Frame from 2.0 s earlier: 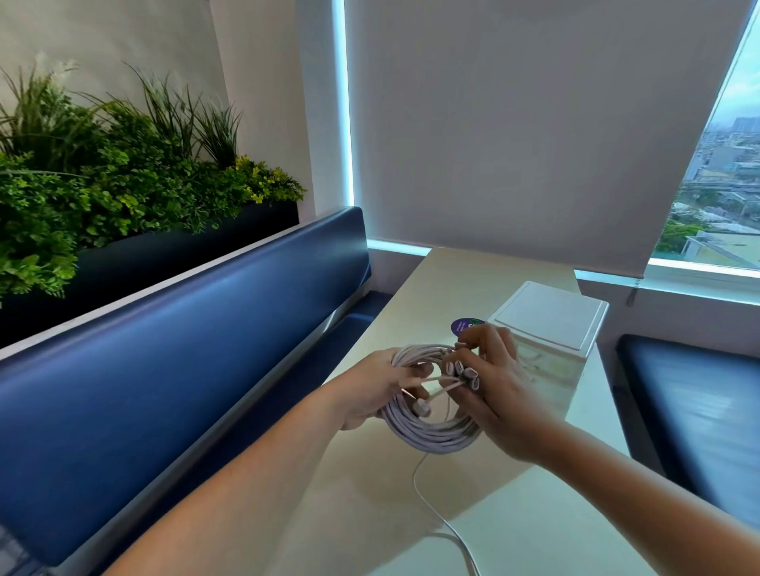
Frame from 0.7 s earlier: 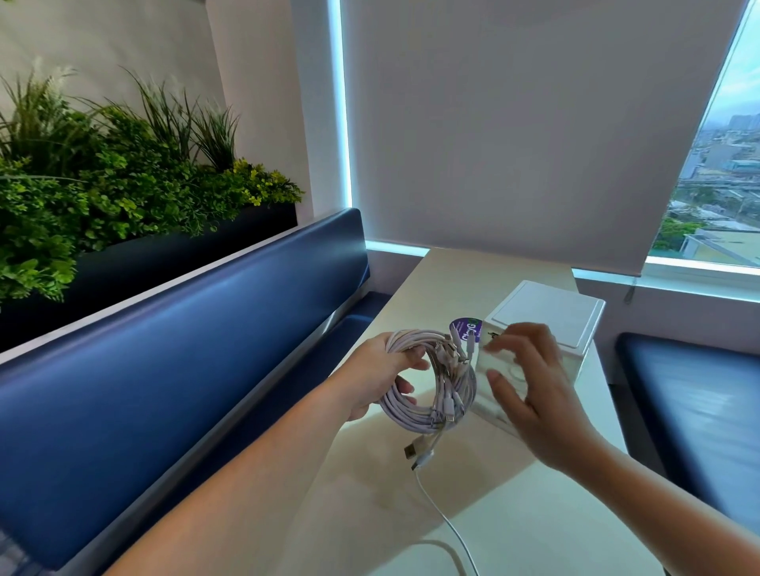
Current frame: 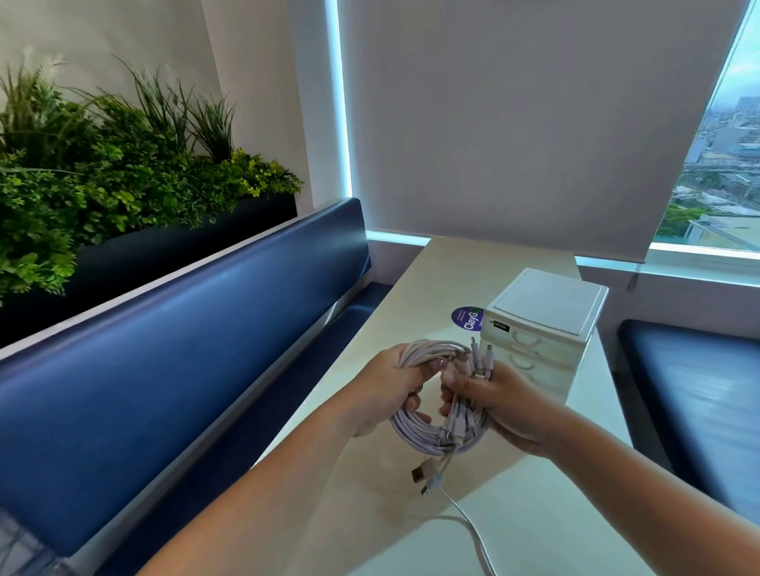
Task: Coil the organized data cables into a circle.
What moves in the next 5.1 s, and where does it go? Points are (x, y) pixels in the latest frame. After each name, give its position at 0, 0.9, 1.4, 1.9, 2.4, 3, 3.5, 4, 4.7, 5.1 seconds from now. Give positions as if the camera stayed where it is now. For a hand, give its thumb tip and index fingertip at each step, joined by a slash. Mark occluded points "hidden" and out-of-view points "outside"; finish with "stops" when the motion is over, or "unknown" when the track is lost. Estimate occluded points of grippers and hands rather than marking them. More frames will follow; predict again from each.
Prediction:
bundle of white data cables: (439, 398) (438, 449) (441, 455) (428, 462) (422, 464) (447, 426) (436, 405) (444, 410) (444, 417) (454, 463)
left hand: (438, 360)/(442, 360) (436, 433)/(445, 424) (432, 441)/(439, 431) (431, 438)/(432, 429) (428, 442)/(430, 434) (439, 399)/(444, 390) (423, 379)/(425, 378) (436, 406)/(432, 397) (444, 425)/(435, 410) (471, 422)/(457, 448)
right hand: (441, 380)/(433, 375) (426, 427)/(418, 423) (427, 448)/(424, 421) (465, 385)/(452, 399) (464, 388)/(462, 395) (457, 401)/(457, 392) (436, 412)/(428, 395) (457, 417)/(442, 382) (463, 430)/(433, 390) (466, 453)/(423, 393)

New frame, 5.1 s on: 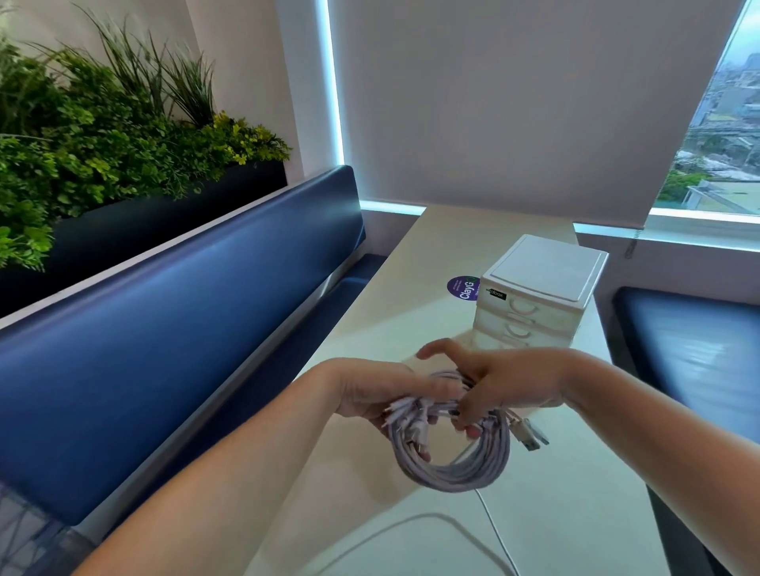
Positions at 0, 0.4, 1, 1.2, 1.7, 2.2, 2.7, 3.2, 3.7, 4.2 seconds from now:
bundle of white data cables: (449, 431) (439, 414) (425, 395) (421, 396) (417, 382) (369, 372) (401, 388) (362, 361) (359, 350) (406, 393)
left hand: (466, 391)/(451, 417) (434, 402)/(436, 403) (423, 385)/(427, 388) (421, 387)/(426, 388) (414, 369)/(413, 375) (368, 362)/(359, 369) (398, 373)/(397, 380) (350, 351)/(345, 359) (352, 340)/(347, 349) (409, 376)/(405, 384)
right hand: (461, 421)/(417, 362) (444, 400)/(421, 337) (447, 378)/(444, 371) (446, 391)/(445, 377) (439, 364)/(446, 380) (456, 337)/(472, 366) (429, 331)/(436, 334) (462, 309)/(478, 319) (476, 341)/(479, 363) (422, 322)/(417, 332)

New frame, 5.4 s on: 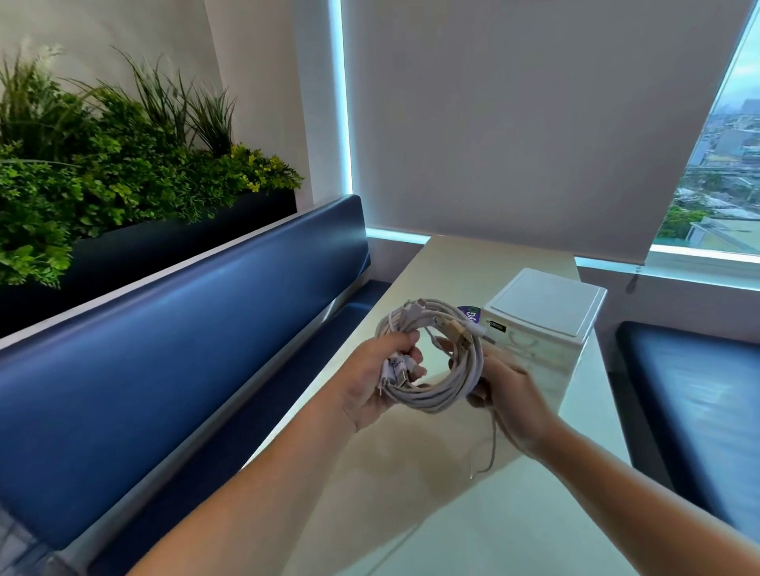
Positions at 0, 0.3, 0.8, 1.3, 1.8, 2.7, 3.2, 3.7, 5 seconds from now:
bundle of white data cables: (429, 355) (441, 359) (441, 389) (432, 383) (431, 385) (426, 396) (392, 385) (389, 429) (406, 342)
left hand: (419, 336)/(420, 345) (434, 342)/(443, 351) (437, 375)/(436, 379) (428, 359)/(428, 367) (431, 365)/(430, 369) (428, 377)/(413, 375) (392, 368)/(373, 370) (402, 411)/(379, 405) (392, 302)/(393, 315)
right hand: (464, 360)/(464, 378) (442, 349)/(435, 357) (444, 374)/(437, 389) (444, 378)/(480, 339) (437, 396)/(442, 386) (434, 375)/(450, 400) (448, 376)/(467, 406) (451, 331)/(471, 354) (448, 357)/(446, 383)

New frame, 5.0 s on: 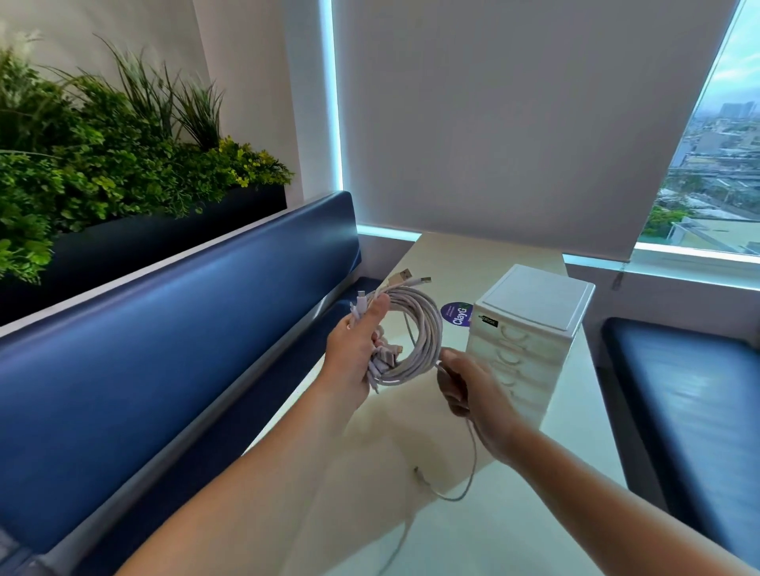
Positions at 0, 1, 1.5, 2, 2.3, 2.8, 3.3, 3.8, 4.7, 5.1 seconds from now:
bundle of white data cables: (400, 336) (417, 377) (419, 376) (407, 396) (410, 391) (397, 387) (369, 378) (399, 394) (431, 336) (445, 342)
left hand: (387, 296)/(387, 310) (410, 345)/(408, 357) (418, 344)/(416, 351) (428, 370)/(409, 366) (430, 368)/(400, 365) (405, 364)/(382, 354) (375, 351)/(351, 347) (416, 366)/(393, 362) (416, 318)/(419, 329) (426, 331)/(425, 339)
right hand: (442, 350)/(440, 377) (432, 361)/(425, 382) (417, 372)/(419, 368) (425, 374)/(437, 399) (434, 368)/(443, 395) (444, 378)/(445, 405) (462, 383)/(454, 403) (445, 342)/(445, 364) (479, 349)/(447, 354) (446, 345)/(448, 342)

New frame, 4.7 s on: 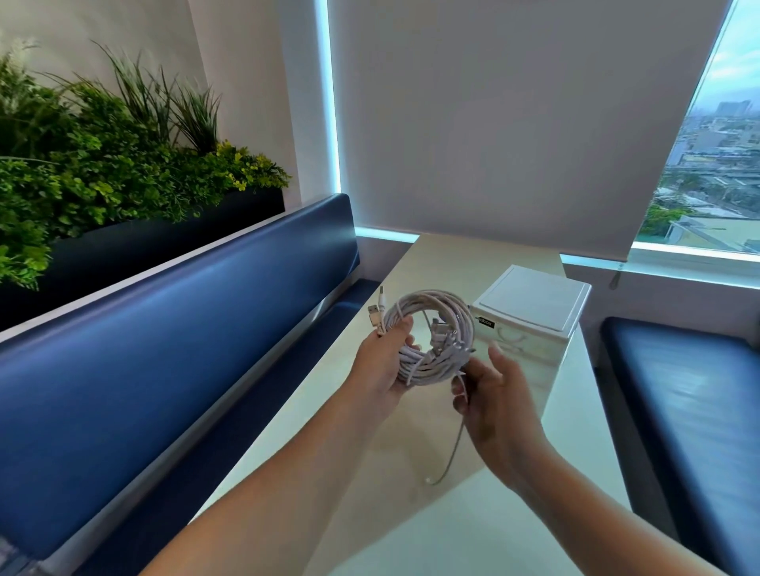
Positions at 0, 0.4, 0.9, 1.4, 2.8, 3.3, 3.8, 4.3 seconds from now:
bundle of white data cables: (427, 338) (441, 344) (435, 371) (426, 372) (429, 337) (440, 360) (434, 397) (435, 396)
left hand: (413, 320)/(415, 331) (423, 333)/(421, 341) (424, 352)/(428, 359) (422, 351)/(423, 361) (404, 297)/(404, 326) (412, 319)/(421, 328) (427, 375)/(452, 310) (422, 379)/(431, 370)
right hand: (474, 351)/(442, 356) (442, 347)/(444, 344) (440, 370)/(435, 362) (429, 379)/(435, 373) (470, 344)/(466, 375) (441, 366)/(440, 380) (434, 390)/(445, 403) (434, 381)/(444, 395)

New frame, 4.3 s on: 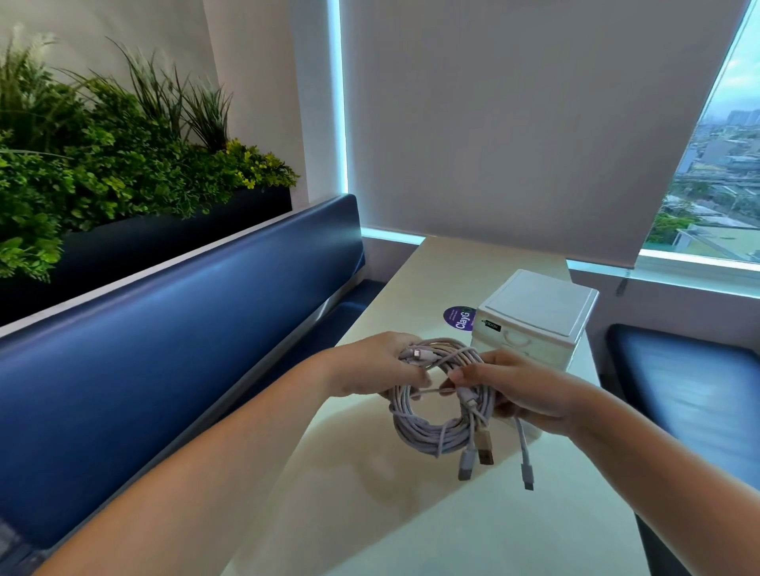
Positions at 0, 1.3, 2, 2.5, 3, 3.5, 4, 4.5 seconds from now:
bundle of white data cables: (442, 397) (425, 394) (417, 417) (435, 432) (436, 381) (447, 371) (447, 397) (442, 394)
left hand: (428, 379)/(438, 371) (421, 370)/(425, 341) (428, 365)/(434, 374) (444, 366)/(459, 379) (441, 319)/(444, 307) (444, 317)/(451, 314) (462, 335)/(464, 340) (442, 322)/(449, 344)
right hand: (441, 382)/(450, 397) (429, 390)/(442, 410) (468, 326)/(481, 347) (456, 305)/(465, 323) (469, 325)/(467, 337) (470, 370)/(454, 360) (475, 334)/(468, 338) (483, 311)/(473, 313)

